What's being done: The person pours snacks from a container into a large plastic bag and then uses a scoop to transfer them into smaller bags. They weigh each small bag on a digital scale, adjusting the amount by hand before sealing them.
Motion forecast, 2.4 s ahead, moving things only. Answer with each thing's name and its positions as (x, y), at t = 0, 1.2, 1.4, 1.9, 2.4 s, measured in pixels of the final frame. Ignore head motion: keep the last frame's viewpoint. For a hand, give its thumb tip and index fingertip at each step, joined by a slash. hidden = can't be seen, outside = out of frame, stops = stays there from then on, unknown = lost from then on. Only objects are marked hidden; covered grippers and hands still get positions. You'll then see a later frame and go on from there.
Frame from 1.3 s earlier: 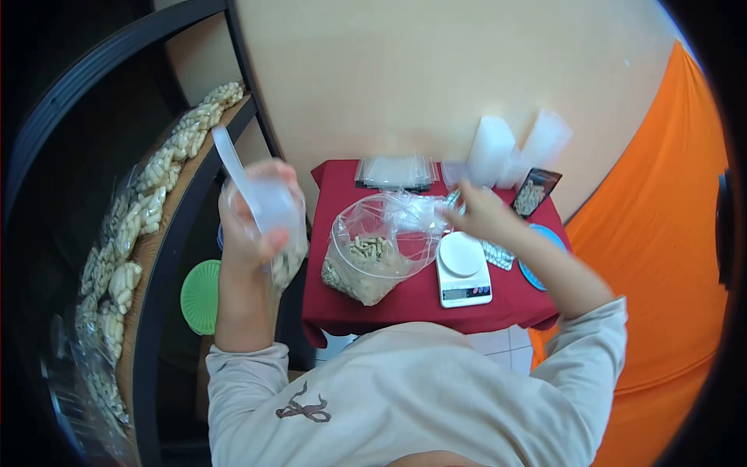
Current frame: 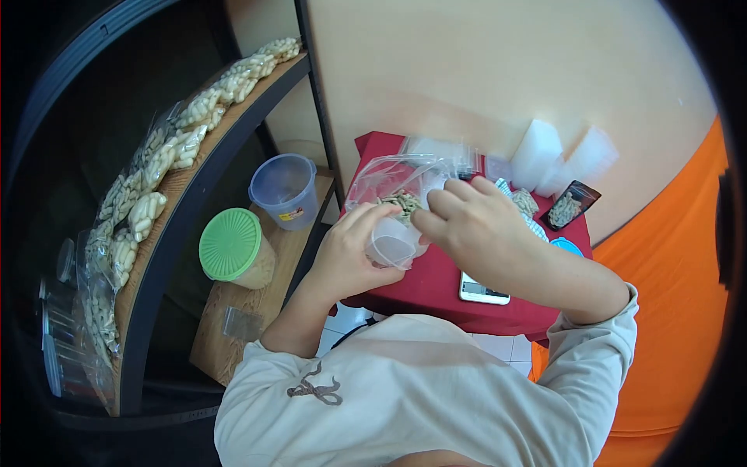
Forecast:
translucent plastic scoop: (393, 242) (419, 167) (404, 193) hidden hidden
small clear snack bag: hidden (299, 288) (302, 261) (328, 242) (330, 238)
large clear plastic bag of snacks: (391, 196) (391, 196) (391, 196) (391, 196) (391, 224)
left hand: (401, 262)/(396, 212) (313, 283)/(305, 245) (315, 262)/(316, 228) (342, 246)/(354, 224) (345, 245)/(357, 221)
right hand: (433, 239)/(430, 222) (469, 177)/(467, 159) (434, 195)/(429, 184) (404, 207)/(408, 208) (401, 229)/(408, 230)

